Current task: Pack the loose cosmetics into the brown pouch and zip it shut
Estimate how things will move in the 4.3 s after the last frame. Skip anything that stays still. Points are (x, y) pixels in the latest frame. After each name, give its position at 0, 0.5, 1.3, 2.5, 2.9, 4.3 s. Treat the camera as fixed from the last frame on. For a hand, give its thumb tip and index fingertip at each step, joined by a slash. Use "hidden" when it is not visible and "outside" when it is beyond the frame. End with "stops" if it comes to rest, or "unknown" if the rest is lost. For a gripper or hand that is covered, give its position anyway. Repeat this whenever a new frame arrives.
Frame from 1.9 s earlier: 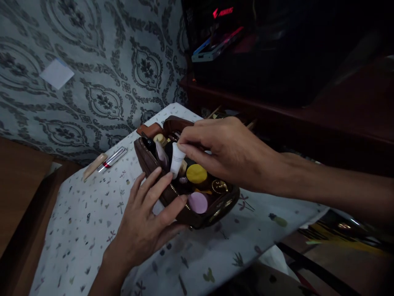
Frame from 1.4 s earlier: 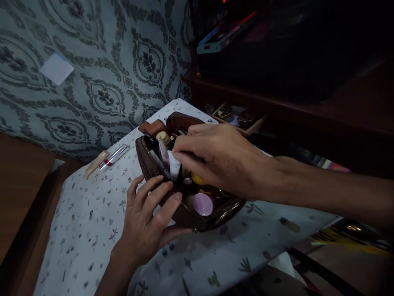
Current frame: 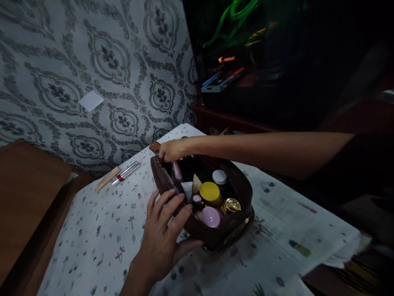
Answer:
right hand: (168, 161)/(166, 166) (170, 158)/(165, 169) (175, 168)/(176, 181) unknown

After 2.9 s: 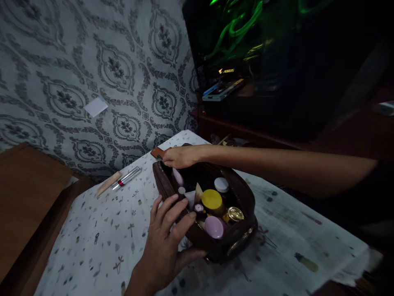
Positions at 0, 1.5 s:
right hand: (166, 164)/(169, 170) (174, 161)/(173, 166)

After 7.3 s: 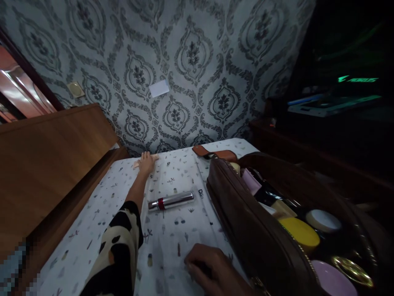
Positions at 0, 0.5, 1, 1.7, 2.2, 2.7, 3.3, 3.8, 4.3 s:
silver bottle with red band: (172, 201) (172, 201) (172, 201) (172, 201) (172, 201) (172, 201) (181, 261) (175, 262) (188, 258)
beige cosmetic tube: (145, 161) (150, 174) (143, 175) (145, 199) (143, 209) (139, 227) stops
left hand: (155, 159)/(151, 154) (151, 159)/(148, 156) (145, 178)/(145, 174) (145, 199)/(142, 194) (143, 212)/(144, 204) (158, 235)/(161, 220) (178, 272)/(174, 255) (161, 228)/(163, 239) (182, 205)/(180, 215)
right hand: (191, 265)/(188, 275) (189, 265)/(186, 272) (187, 265)/(183, 272) (187, 266)/(184, 274) (186, 268)/(184, 276) (189, 264)/(188, 273) (185, 271)/(181, 253) (180, 289)/(190, 277) (188, 268)/(185, 266)

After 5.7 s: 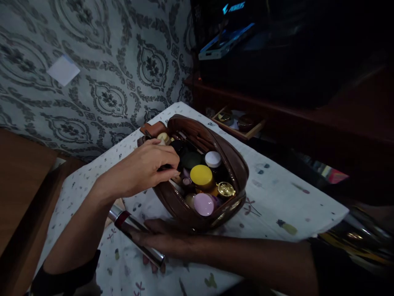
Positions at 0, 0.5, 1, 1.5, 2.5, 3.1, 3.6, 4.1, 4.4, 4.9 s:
silver bottle with red band: (137, 235) (141, 233) (144, 230) (148, 228) (152, 234) (152, 235) (153, 241) stops

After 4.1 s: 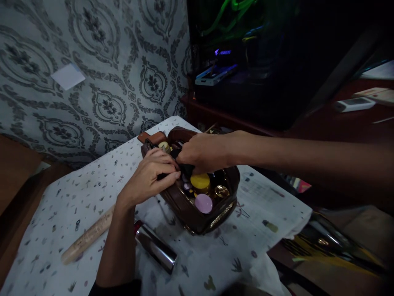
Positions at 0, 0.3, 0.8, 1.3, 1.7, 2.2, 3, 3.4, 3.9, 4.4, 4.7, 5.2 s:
silver bottle with red band: (153, 246) (153, 246) (153, 246) (153, 246) (153, 246) (153, 246) (137, 239) (123, 271) (132, 260) (132, 227) (128, 231) (121, 235)
left hand: (181, 172)/(177, 183) (181, 171)/(177, 183) (183, 172)/(178, 183) (184, 171)/(183, 178) (181, 169)/(186, 169) (150, 174)/(154, 162) (116, 219)/(122, 212) (98, 205)/(103, 209) (97, 203)/(117, 205) (123, 236)/(141, 208) (121, 241)/(139, 231) (125, 247)/(131, 234)
right hand: (196, 168)/(192, 171) (181, 167)/(188, 166) (188, 175)/(183, 166) (183, 173)/(174, 170) (182, 143)/(176, 151) (214, 145)/(198, 153) (143, 255)/(132, 227) (102, 281)/(116, 270) (107, 264)/(121, 253) (118, 236)/(129, 211) (135, 204)/(137, 198) (119, 211)/(133, 208)

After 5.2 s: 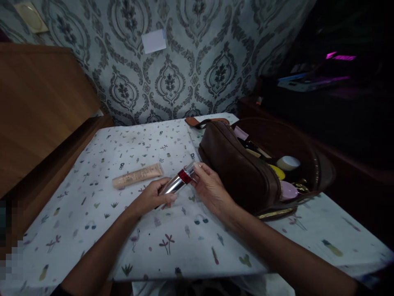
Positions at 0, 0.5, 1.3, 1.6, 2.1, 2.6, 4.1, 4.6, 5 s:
silver bottle with red band: (177, 184) (174, 185) (178, 183) (179, 179) (180, 178) (178, 188) (191, 215) (186, 207) (250, 204)
left hand: (179, 195)/(177, 190) (172, 184)/(175, 191) (178, 191)/(178, 188) (179, 192)/(178, 183) (176, 190)/(174, 176) (181, 193)/(183, 189) (170, 185)/(175, 171) (170, 163)/(166, 177) (208, 137)/(197, 159)
right hand: (193, 162)/(193, 168) (195, 161)/(188, 158) (198, 159)/(187, 160) (197, 160)/(189, 163) (198, 162)/(191, 164) (197, 161)/(190, 164) (171, 189)/(170, 207) (182, 220)/(173, 211) (287, 246)/(246, 203)

